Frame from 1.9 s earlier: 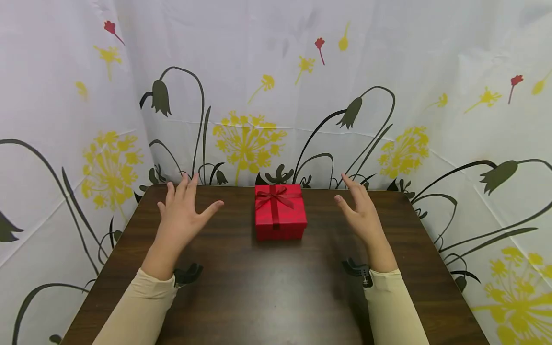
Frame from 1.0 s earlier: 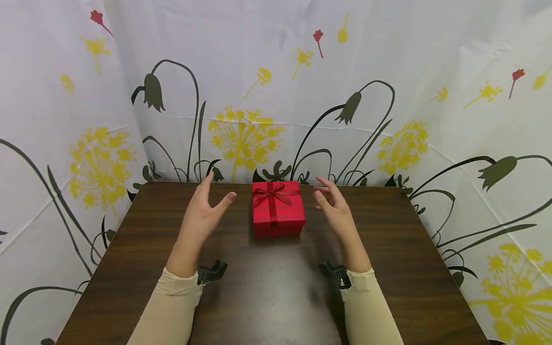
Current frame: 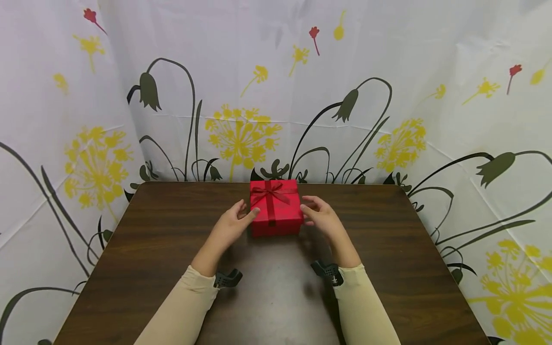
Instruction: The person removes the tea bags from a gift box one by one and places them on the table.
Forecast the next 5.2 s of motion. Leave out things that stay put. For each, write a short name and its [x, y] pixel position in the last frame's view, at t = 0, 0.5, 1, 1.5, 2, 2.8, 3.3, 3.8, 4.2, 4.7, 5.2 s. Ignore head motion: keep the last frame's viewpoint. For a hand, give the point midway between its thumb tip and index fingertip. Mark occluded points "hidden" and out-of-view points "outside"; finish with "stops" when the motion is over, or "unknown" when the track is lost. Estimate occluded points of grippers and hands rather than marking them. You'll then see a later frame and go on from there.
red gift box lid with ribbon bow: [275, 200] [276, 201] [276, 200] [276, 200] [275, 199] [276, 197] [274, 188] [270, 183] [259, 184] [247, 189] [224, 196]
left hand: [241, 203] [245, 207] [246, 210] [246, 210] [245, 208] [245, 206] [244, 201] [238, 194] [228, 197] [217, 206] [194, 213]
right hand: [290, 202] [288, 209] [288, 210] [287, 209] [287, 208] [287, 205] [288, 198] [286, 198] [277, 201] [267, 204] [245, 209]

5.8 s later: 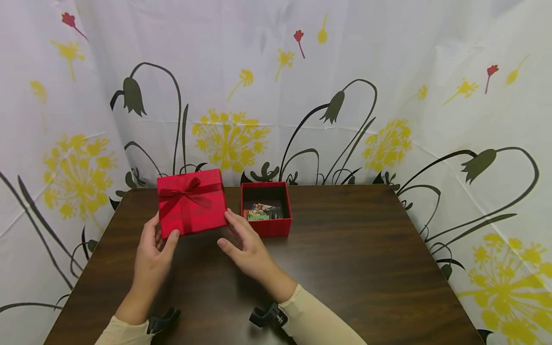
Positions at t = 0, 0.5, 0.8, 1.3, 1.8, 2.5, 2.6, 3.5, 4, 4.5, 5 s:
red gift box lid with ribbon bow: [191, 202] [195, 209] [196, 214] [198, 220] [198, 224] [197, 222] stops
left hand: [163, 220] [166, 225] [166, 228] [169, 233] [172, 237] [171, 234] [171, 234] [171, 231] [166, 227] [189, 204] [211, 199]
right hand: [212, 226] [209, 233] [208, 236] [211, 240] [211, 244] [209, 245] [209, 245] [208, 247] [208, 244] [221, 229] [239, 205]

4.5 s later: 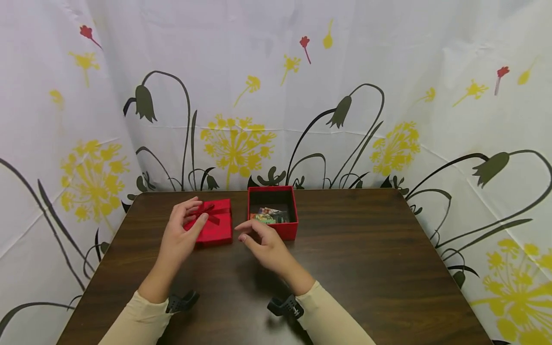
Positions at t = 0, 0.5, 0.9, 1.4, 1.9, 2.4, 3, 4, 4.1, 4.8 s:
left hand: [196, 207] [218, 202] [236, 196] [248, 199] [251, 202] stops
right hand: [228, 232] [246, 208] [255, 187] [254, 189] [251, 194] [250, 196] [254, 200] [254, 213] stops

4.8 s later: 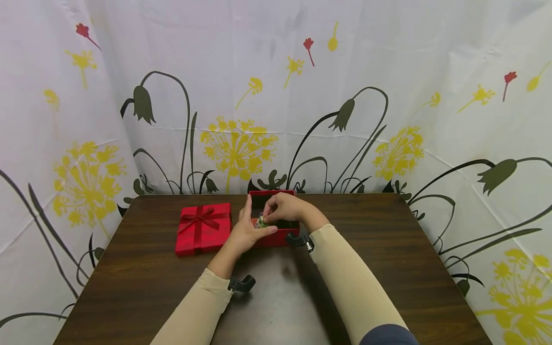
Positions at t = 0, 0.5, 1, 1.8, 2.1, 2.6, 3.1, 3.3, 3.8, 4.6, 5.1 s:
light green tea bag packet: [262, 222] [266, 218] [270, 215] [278, 205] [288, 207] [327, 215] [330, 214] [327, 213] [321, 216] [318, 218] [317, 214]
right hand: [255, 220] [256, 210] [259, 205] [264, 199] [276, 199] [313, 204] [322, 208] [321, 207] [311, 216] [303, 220] [304, 219]

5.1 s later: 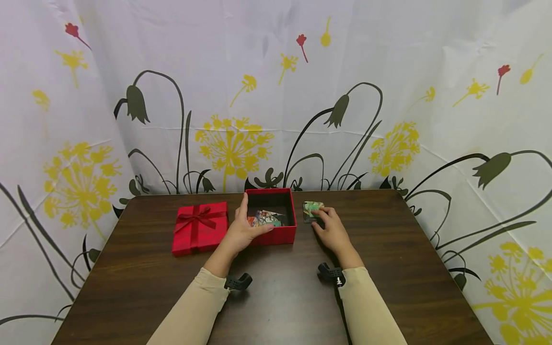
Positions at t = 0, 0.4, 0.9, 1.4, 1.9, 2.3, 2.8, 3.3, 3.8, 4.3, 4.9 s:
right hand: [301, 216] [300, 216] [300, 216] [304, 213] [307, 208] [304, 197] [277, 185] [256, 189] [255, 202] [253, 207] [256, 212]

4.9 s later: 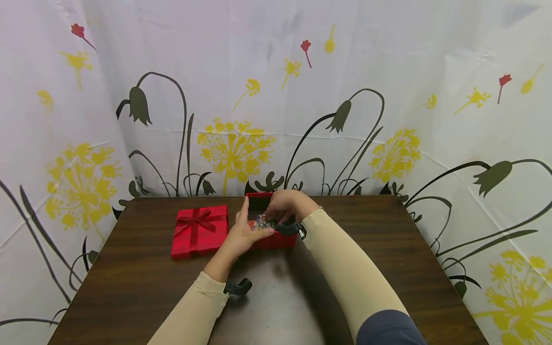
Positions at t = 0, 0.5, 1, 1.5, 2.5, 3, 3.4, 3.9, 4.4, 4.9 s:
dark teal floral tea bag packet: [267, 222] [265, 222] [267, 221] [270, 214] [276, 212] [277, 207] [278, 212] [297, 213] [333, 208] [350, 208]
right hand: [256, 216] [261, 221] [259, 213] [261, 202] [258, 204] [265, 200] [265, 207] [286, 206] [319, 205] [342, 202]

